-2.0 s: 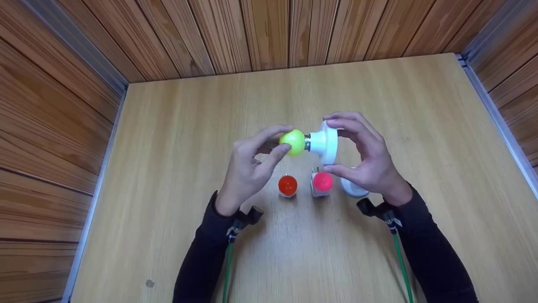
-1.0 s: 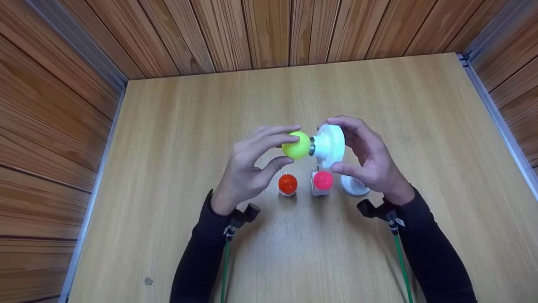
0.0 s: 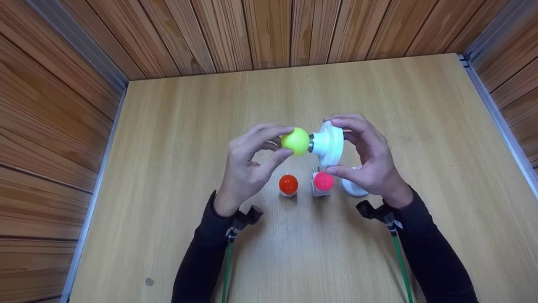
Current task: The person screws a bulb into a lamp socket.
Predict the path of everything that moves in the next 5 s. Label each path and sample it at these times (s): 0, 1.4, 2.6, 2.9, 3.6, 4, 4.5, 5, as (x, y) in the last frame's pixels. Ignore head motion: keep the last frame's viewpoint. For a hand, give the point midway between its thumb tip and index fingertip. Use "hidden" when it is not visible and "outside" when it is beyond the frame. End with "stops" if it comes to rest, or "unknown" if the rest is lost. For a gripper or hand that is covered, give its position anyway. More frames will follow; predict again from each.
left hand: (296, 143) (298, 152) (295, 147) (297, 149) (300, 150) (301, 153) (298, 143) (299, 147)

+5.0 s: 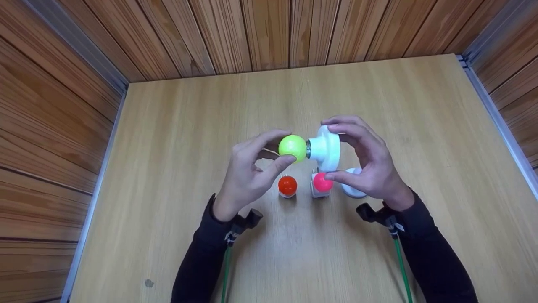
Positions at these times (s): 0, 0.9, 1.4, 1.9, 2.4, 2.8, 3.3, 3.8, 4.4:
white round lamp socket: (326, 148) (326, 149) (326, 149) (325, 149) (325, 150) (326, 151) (325, 150) (321, 157) (316, 164)
right hand: (330, 151) (330, 152) (329, 151) (329, 151) (328, 151) (329, 151) (328, 147) (325, 157) (323, 163)

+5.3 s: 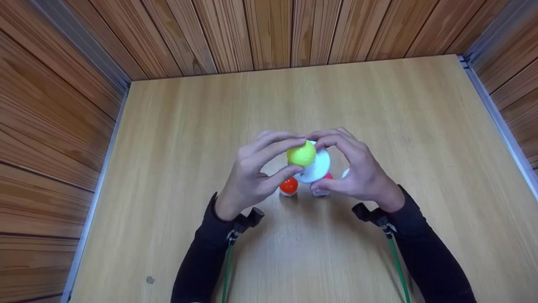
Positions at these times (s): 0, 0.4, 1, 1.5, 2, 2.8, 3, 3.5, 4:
yellow-green light bulb: (302, 154) (304, 155) (306, 150) (327, 143) (365, 136) (394, 164) (395, 169) (384, 174) (372, 176)
white round lamp socket: (314, 166) (312, 167) (313, 165) (323, 159) (351, 148) (387, 176) (387, 179) (374, 181) (362, 183)
white bulb in round socket: (346, 174) (346, 174) (346, 174) (346, 174) (346, 174) (346, 174) (346, 174) (342, 178) (332, 178)
pink bulb in plug socket: (324, 183) (324, 183) (324, 183) (324, 183) (324, 183) (324, 183) (324, 183) (324, 183) (312, 182)
left hand: (308, 156) (311, 157) (307, 155) (290, 151) (274, 150) (265, 148) (264, 148) (258, 146) (254, 145)
right hand: (314, 167) (310, 163) (311, 163) (327, 157) (357, 149) (395, 176) (394, 180) (380, 182) (370, 183)

